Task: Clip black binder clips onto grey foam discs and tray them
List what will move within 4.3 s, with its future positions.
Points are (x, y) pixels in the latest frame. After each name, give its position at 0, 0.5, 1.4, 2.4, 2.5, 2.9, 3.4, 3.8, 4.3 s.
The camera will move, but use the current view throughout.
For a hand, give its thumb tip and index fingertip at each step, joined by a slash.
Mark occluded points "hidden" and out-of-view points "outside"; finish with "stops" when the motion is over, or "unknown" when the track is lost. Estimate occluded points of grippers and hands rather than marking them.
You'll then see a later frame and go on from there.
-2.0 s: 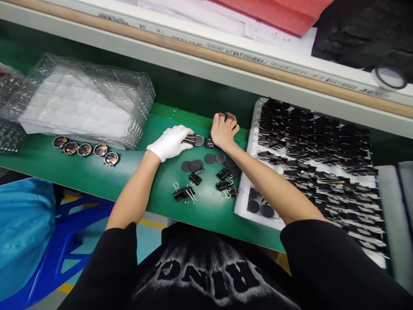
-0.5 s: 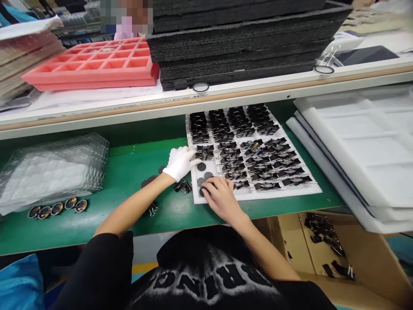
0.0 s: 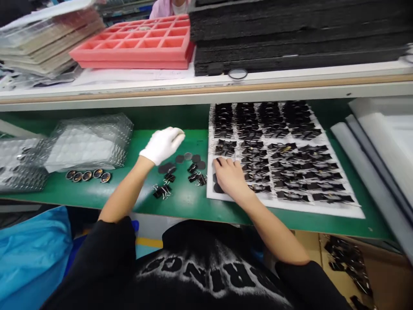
grey foam disc: (217, 164) (216, 166) (199, 179) (180, 142) (181, 143) (177, 145) stops
black binder clip: (192, 168) (192, 168) (192, 168) (192, 168) (192, 168) (192, 168) (192, 168) (188, 149) (189, 149)
bunch of round metal watch cases: (88, 176) (88, 176) (107, 181) (139, 159) stops
left hand: (183, 139)/(183, 138) (146, 179)/(149, 175) (112, 181)/(108, 174) (165, 145)/(164, 145) (168, 143)/(169, 145) (176, 148)/(172, 138) (178, 152)/(174, 149) stops
right hand: (220, 170)/(216, 162) (215, 169)/(215, 165) (195, 182)/(196, 175) (181, 139)/(178, 140) (182, 141)/(180, 142) (178, 144)/(180, 140) (184, 161)/(195, 161) (189, 148)/(194, 152) (182, 122)/(189, 125)

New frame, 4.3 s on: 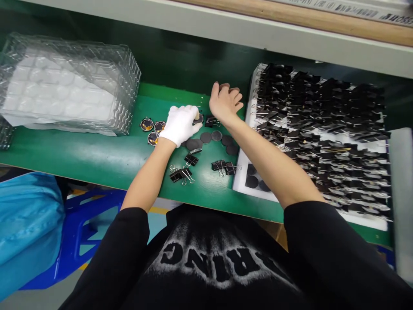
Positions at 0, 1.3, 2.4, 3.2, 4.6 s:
grey foam disc: (199, 117) (203, 122) (204, 117) (206, 115) (264, 145)
black binder clip: (212, 122) hidden (195, 117) (198, 114) (257, 143)
black binder clip: (218, 165) (217, 169) (213, 120) (214, 115) (271, 147)
left hand: (199, 124)/(197, 117) (200, 122)/(206, 111) (198, 121)/(197, 109) (200, 115)/(199, 109) (257, 149)/(246, 139)
right hand: (216, 81)/(220, 88) (227, 168)/(218, 169) (217, 90)/(220, 86) (222, 71)/(208, 88) (262, 181)/(258, 167)

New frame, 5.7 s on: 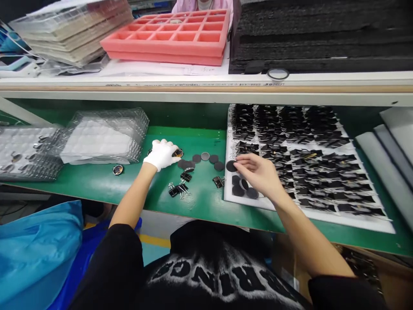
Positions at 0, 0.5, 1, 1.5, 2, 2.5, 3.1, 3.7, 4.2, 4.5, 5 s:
grey foam disc: (231, 166) (192, 149) (188, 149) (192, 147) (190, 148) (188, 149) (193, 150) (190, 149) (188, 148) (192, 147) (192, 145)
black binder clip: (186, 177) (186, 177) (186, 177) (182, 174) (199, 145) (199, 148) (202, 148) (196, 145) (189, 142) (188, 143) (187, 145)
black binder clip: (218, 182) (218, 182) (218, 182) (218, 182) (218, 182) (218, 182) (218, 182) (218, 182) (214, 177) (211, 146) (200, 145)
left hand: (181, 158)/(177, 151) (192, 154)/(188, 148) (192, 154)/(188, 147) (191, 151)/(190, 150) (192, 151)/(187, 145) (190, 153)/(186, 148) (194, 154)/(189, 149) (194, 152)/(186, 148) (182, 145)/(185, 138) (183, 147)/(198, 140) (188, 150)/(186, 140)
right hand: (234, 164)/(235, 161) (197, 151)/(195, 151) (200, 152)/(190, 153) (182, 172)/(180, 175) (207, 142)/(199, 147) (197, 128)/(191, 129) (200, 124)/(200, 125) (200, 121)/(199, 121) (217, 179)/(221, 179) (212, 145)/(215, 150) (197, 138)/(205, 141)

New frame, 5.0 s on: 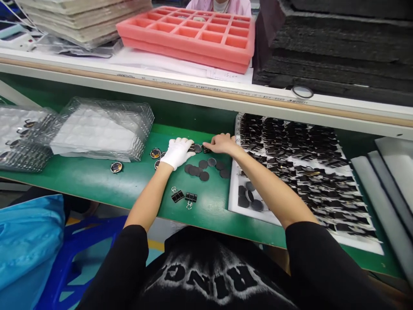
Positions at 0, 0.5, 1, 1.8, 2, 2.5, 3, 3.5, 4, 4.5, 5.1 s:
grey foam disc: (197, 148) (199, 148) (202, 148) (211, 152) (236, 167) (254, 180) (257, 180) stops
black binder clip: (192, 148) (193, 149) (196, 149) (204, 151) (227, 163) (244, 177) hidden hidden hidden hidden hidden
black binder clip: (206, 149) (209, 149) (209, 149) (218, 152) (242, 168) (259, 181) hidden hidden hidden hidden hidden
bunch of grey foam discs: (248, 196) (248, 196) (248, 196) (248, 196) (248, 196) (243, 192) (239, 189) (238, 190) (238, 191) (221, 177) (198, 159)
left hand: (193, 153)/(192, 143) (195, 154)/(193, 144) (199, 154)/(197, 144) (202, 149)/(199, 156) (227, 171)/(221, 164) (248, 182)/(237, 172) (253, 180)/(239, 170) (251, 179)/(237, 170) (244, 172)/(232, 168) (191, 138)/(195, 140) (242, 181)/(229, 176)
right hand: (204, 142)/(211, 146) (206, 124)/(207, 126) (209, 124)/(210, 126) (215, 155)/(213, 151) (248, 170)/(245, 161) (242, 198)/(235, 191) (233, 193)/(236, 185) (235, 192)/(237, 194) (235, 188)/(238, 192) (190, 153)/(191, 151) (250, 203)/(248, 198)

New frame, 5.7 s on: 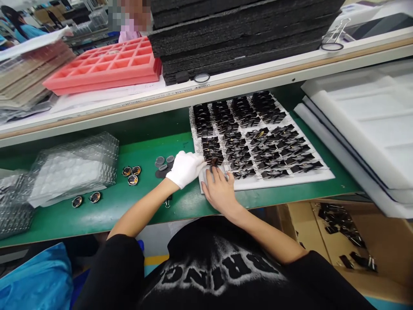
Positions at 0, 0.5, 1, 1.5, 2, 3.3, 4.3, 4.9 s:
grey foam disc: hidden (209, 182) (191, 183) (159, 151) (154, 156) (158, 154) (157, 154) (151, 154)
black binder clip: (154, 202) (154, 202) (154, 202) (154, 202) (154, 202) (168, 153) (159, 151) (146, 155)
left hand: (205, 162)/(198, 165) (204, 168)/(195, 168) (140, 185)/(127, 181) (155, 159)/(149, 156) (157, 160)/(151, 153) (159, 158)/(153, 143) (159, 157)/(149, 145) (149, 159)/(149, 153)
right hand: (203, 182)/(207, 171) (210, 181)/(207, 181) (193, 185)/(190, 185) (158, 150)/(160, 149) (153, 157)/(158, 148) (158, 132)/(164, 135) (157, 134)/(161, 133) (165, 211)/(171, 200)

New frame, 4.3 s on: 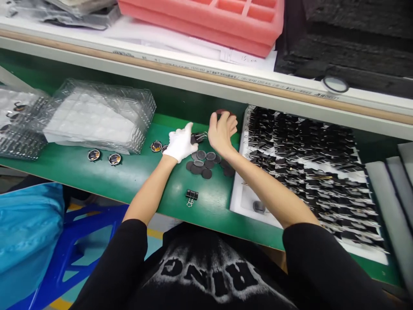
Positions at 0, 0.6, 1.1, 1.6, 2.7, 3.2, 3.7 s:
grey foam disc: (194, 139) (188, 135) (191, 137) (192, 139) (198, 140) (236, 174) (254, 188)
black binder clip: (200, 137) (182, 135) (185, 137) (186, 140) (192, 140) (229, 169) (246, 185)
black binder clip: (192, 195) (192, 202) (208, 147) (203, 144) (205, 141) (244, 181) (262, 190)
left hand: (196, 144)/(190, 124) (184, 140)/(185, 133) (186, 141)/(187, 135) (187, 143)/(188, 137) (193, 141)/(195, 137) (234, 175)/(226, 170) (250, 189)/(245, 181)
right hand: (212, 119)/(213, 118) (187, 207)/(194, 196) (212, 148)/(204, 149) (206, 119)/(206, 117) (217, 112)/(207, 118) (259, 196)/(259, 185) (259, 207)/(258, 198)

